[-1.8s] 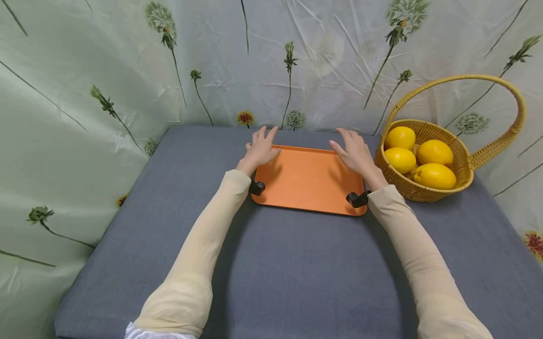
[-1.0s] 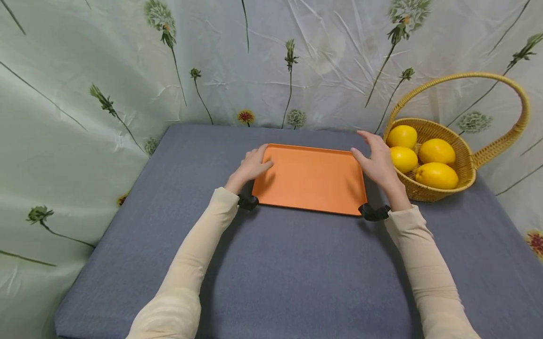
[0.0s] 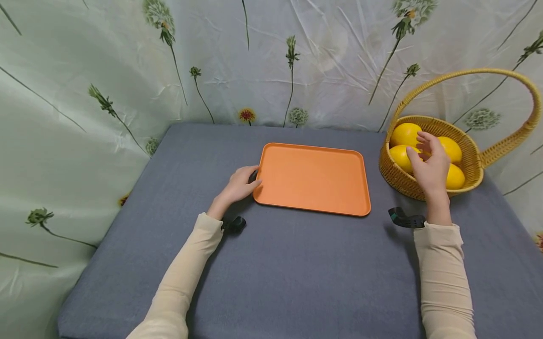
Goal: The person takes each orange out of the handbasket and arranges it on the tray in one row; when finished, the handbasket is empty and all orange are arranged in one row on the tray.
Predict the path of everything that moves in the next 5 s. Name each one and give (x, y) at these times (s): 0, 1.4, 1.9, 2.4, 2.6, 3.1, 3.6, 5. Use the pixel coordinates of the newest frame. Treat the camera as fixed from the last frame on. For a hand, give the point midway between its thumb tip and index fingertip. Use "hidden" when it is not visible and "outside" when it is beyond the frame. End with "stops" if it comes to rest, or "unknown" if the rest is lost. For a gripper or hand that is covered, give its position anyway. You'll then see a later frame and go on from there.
orange: (405, 158) (403, 156) (403, 155) (404, 154) (405, 152) (409, 149) (412, 145) (373, 144)
right hand: (413, 137) (407, 147) unknown

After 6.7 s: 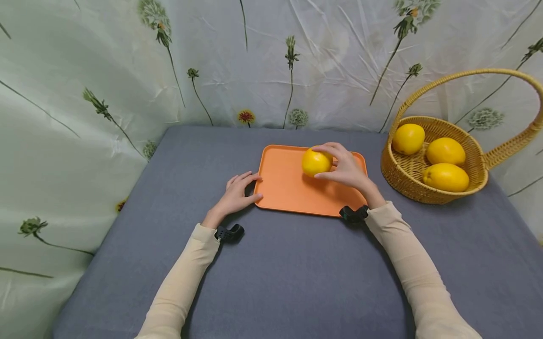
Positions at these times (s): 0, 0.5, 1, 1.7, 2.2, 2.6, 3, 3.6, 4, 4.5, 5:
orange: (316, 163) (300, 166) (287, 165) (272, 164) stops
right hand: (311, 163) (295, 167) (282, 165) (269, 163) (269, 160) (269, 159) (272, 158) (289, 162) (301, 163) (319, 163) (334, 161)

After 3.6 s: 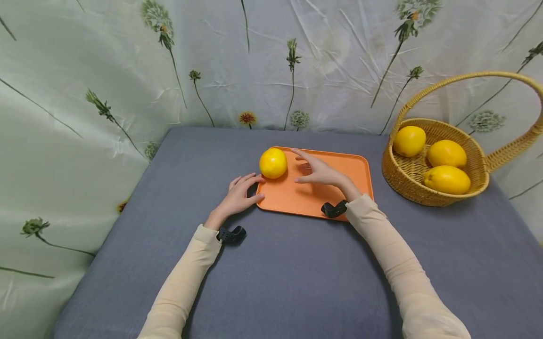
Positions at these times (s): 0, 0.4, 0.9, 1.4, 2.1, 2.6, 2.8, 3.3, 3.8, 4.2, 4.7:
right hand: (290, 164) (302, 165) (320, 164) (335, 163) (354, 158) (372, 151) (382, 149) (398, 147) (418, 149) (434, 151) (447, 155)

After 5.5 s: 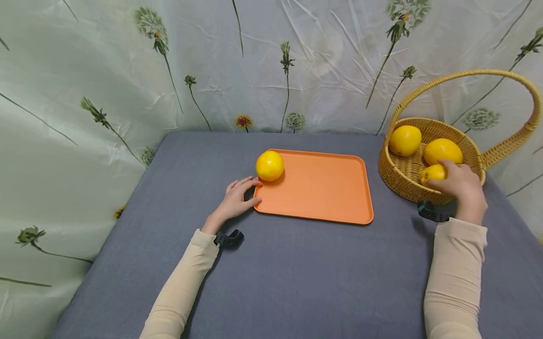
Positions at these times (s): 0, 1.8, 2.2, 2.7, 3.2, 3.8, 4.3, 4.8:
orange: (440, 177) (426, 164) (426, 159) (423, 156) (422, 154) (405, 152) (385, 154) (372, 158)
right hand: (434, 169) (418, 160) (420, 157) (418, 153) (415, 150) (400, 153) (379, 158) (366, 162)

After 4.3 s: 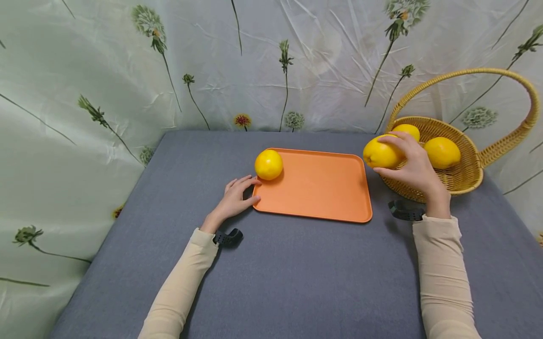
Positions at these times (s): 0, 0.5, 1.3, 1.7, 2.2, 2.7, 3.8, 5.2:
orange: (384, 153) (371, 156) (344, 161) (333, 165) (320, 167) (310, 170) (305, 169) (296, 170)
right hand: (378, 156) (365, 161) (338, 167) (325, 171) (312, 173) (302, 175) (301, 172) (294, 169)

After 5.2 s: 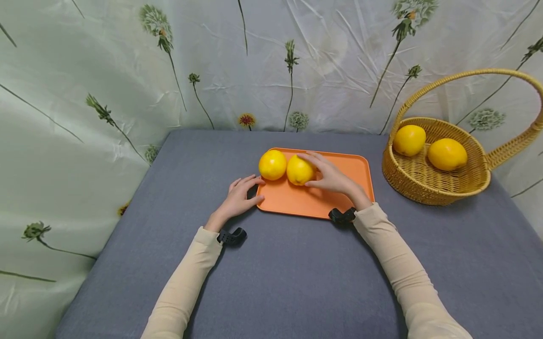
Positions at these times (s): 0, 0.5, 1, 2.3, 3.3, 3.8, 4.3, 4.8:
right hand: (299, 169) (301, 169) (308, 170) (343, 168) (380, 152) (410, 134) (425, 126) (422, 126)

